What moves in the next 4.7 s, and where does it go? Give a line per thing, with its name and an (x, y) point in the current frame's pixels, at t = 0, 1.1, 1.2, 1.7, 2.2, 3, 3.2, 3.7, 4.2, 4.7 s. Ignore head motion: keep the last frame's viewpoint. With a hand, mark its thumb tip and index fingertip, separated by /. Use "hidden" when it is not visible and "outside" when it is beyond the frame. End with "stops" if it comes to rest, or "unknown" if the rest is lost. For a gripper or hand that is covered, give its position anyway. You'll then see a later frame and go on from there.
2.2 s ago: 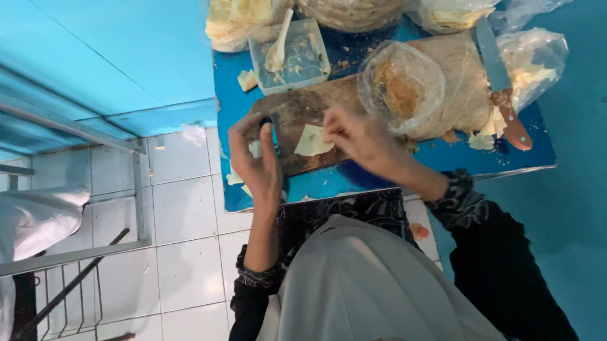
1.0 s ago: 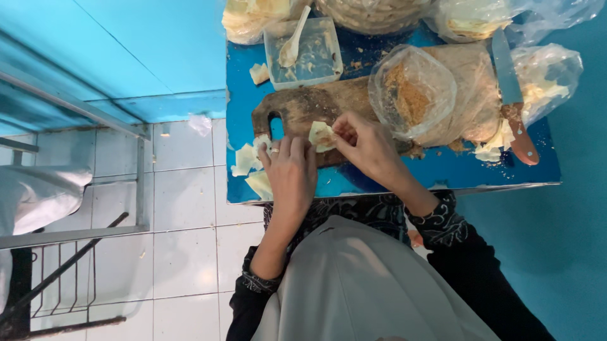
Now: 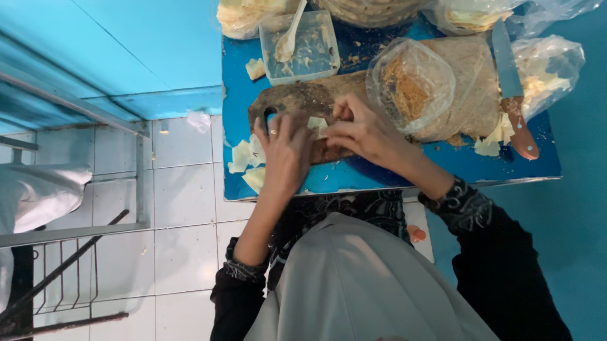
small pale pastry wrapper: (317, 128) (318, 126) (319, 127) (319, 123) (317, 115) hidden hidden hidden hidden hidden
square pale pastry wrapper: (254, 179) (254, 179) (254, 179) (254, 179) (254, 179) (254, 179) (254, 179) (254, 179) (304, 149) (317, 144)
left hand: (313, 136)/(310, 127) (311, 131)/(303, 126) (312, 131)/(304, 123) (299, 129)/(298, 108) (246, 136)/(233, 129) (250, 152)/(239, 138) (238, 164)/(228, 153) (246, 156)/(231, 149) (285, 160)/(273, 141) (297, 156)/(293, 148)
right hand: (330, 144)/(327, 132) (326, 128)/(331, 120) (323, 129)/(326, 123) (323, 118)/(325, 111) (321, 99)/(332, 89) (381, 25)/(377, 20) unknown

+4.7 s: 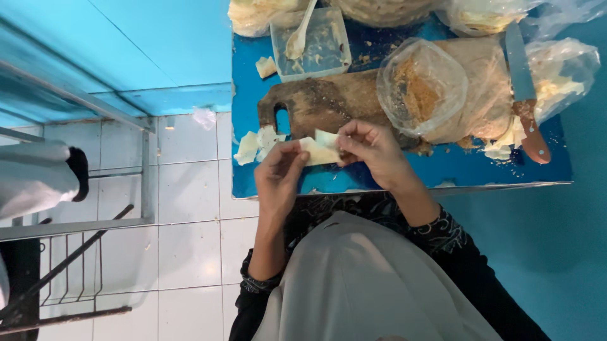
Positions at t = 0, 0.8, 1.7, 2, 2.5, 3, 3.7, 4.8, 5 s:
square pale pastry wrapper: (327, 143) (322, 137) (317, 121) stops
torn pale pastry wrapper: (314, 153) (237, 166) (297, 143) (310, 141) (310, 134) (319, 135) (331, 136) stops
left hand: (305, 155)/(301, 147) (227, 165)/(221, 159) (288, 143)/(285, 127) (303, 136)/(298, 127) (290, 134)/(286, 124) (308, 146)/(309, 130) (327, 150)/(313, 128) (324, 150)/(314, 135) (324, 149)/(314, 135)
right hand: (342, 139)/(339, 140) (345, 141)/(327, 130) (324, 113)/(319, 101) (323, 143)/(317, 122) (327, 146)/(317, 134) (329, 152)/(319, 140) (334, 72)/(323, 66) (322, 78)/(306, 66) (318, 77)/(294, 74)

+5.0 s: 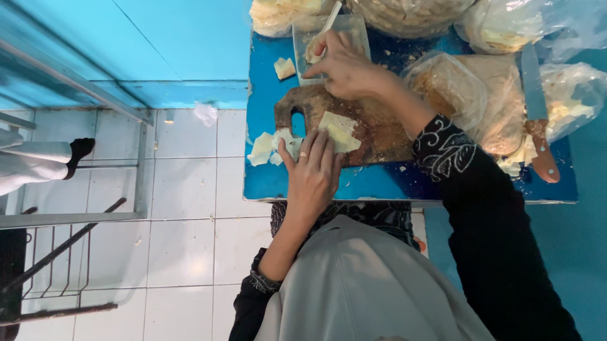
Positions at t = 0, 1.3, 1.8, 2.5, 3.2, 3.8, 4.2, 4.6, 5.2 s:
torn pale pastry wrapper: (345, 143) (344, 143) (337, 145) (339, 145) (341, 145) (340, 146) (336, 147) (335, 140) (332, 137)
left hand: (337, 155)/(328, 140) (336, 156)/(327, 144) (314, 153)/(309, 148) (322, 150)/(321, 149) (327, 146)/(328, 136) (330, 145)/(332, 132) (318, 154)/(324, 145) (326, 144)/(321, 137) (320, 140)/(319, 137)
right hand: (332, 82)/(308, 77) (355, 130)/(343, 108) (443, 122)/(436, 102) (332, 157)/(333, 148) (362, 151)/(353, 140) (355, 146)/(352, 137) (347, 154)/(344, 147) (338, 142)/(340, 134) (340, 142)/(343, 135)

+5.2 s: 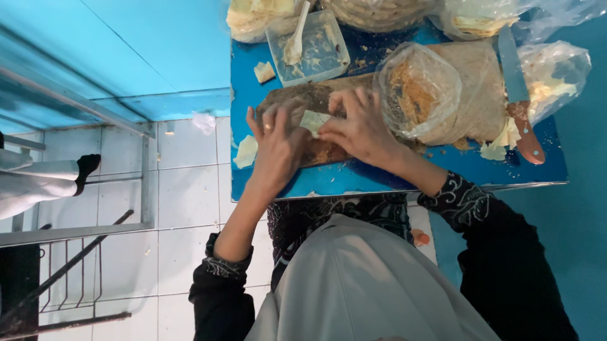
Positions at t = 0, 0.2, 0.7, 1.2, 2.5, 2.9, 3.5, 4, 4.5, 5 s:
left hand: (304, 139)/(303, 136) (308, 132)/(302, 127) (308, 137)/(307, 125) (310, 127)/(299, 121) (302, 131)/(291, 128) (304, 128)/(298, 126) (302, 132)/(291, 128) (300, 132)/(295, 117) (304, 128)/(305, 116) (312, 130)/(310, 114)
right hand: (324, 139)/(326, 132) (322, 132)/(325, 126) (324, 132)/(328, 127) (323, 122)/(327, 118) (364, 14)/(368, 2) outside (422, 116)/(412, 97) (314, 142)/(313, 129) (347, 125)/(331, 115) (338, 123)/(332, 119)

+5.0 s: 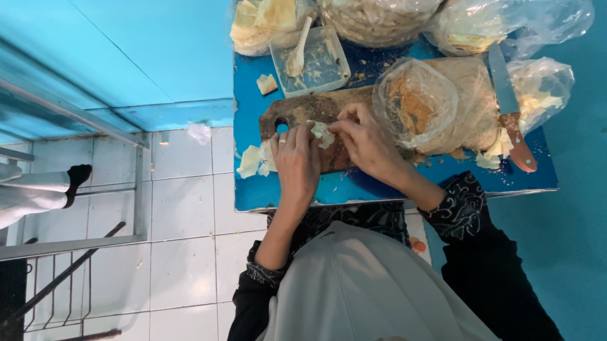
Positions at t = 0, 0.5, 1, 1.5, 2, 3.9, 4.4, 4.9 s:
square pale pastry wrapper: (322, 134) (318, 134) (314, 130) (311, 128) (311, 125) (307, 119) hidden hidden
left hand: (314, 140)/(313, 125) (313, 143)/(310, 141) (307, 138)/(306, 120) (306, 136)/(303, 129) (305, 134)/(303, 127) (263, 149)/(260, 135) (263, 159)/(255, 148) (250, 148)/(242, 136)
right hand: (340, 133)/(334, 130) (330, 135)/(326, 122) (328, 150)/(325, 134) (318, 135)/(321, 123) (320, 131)/(323, 123) (307, 120)/(311, 112) unknown

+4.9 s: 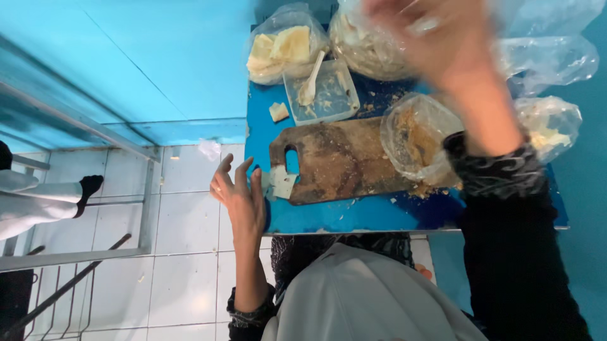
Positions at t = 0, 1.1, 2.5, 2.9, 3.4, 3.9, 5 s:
bunch of pastry wrappers: hidden hidden (330, 204) (367, 171) (364, 177) (363, 178) (358, 154)
large plastic bag of rolled pastries: (375, 40) (375, 40) (375, 40) (375, 40) outside outside (399, 3)
left hand: (259, 172)/(252, 161) (259, 173)/(259, 165) (251, 169)/(245, 159) (295, 144)/(288, 127) (394, 73)/(401, 49) (393, 65)/(407, 29) (398, 29)/outside

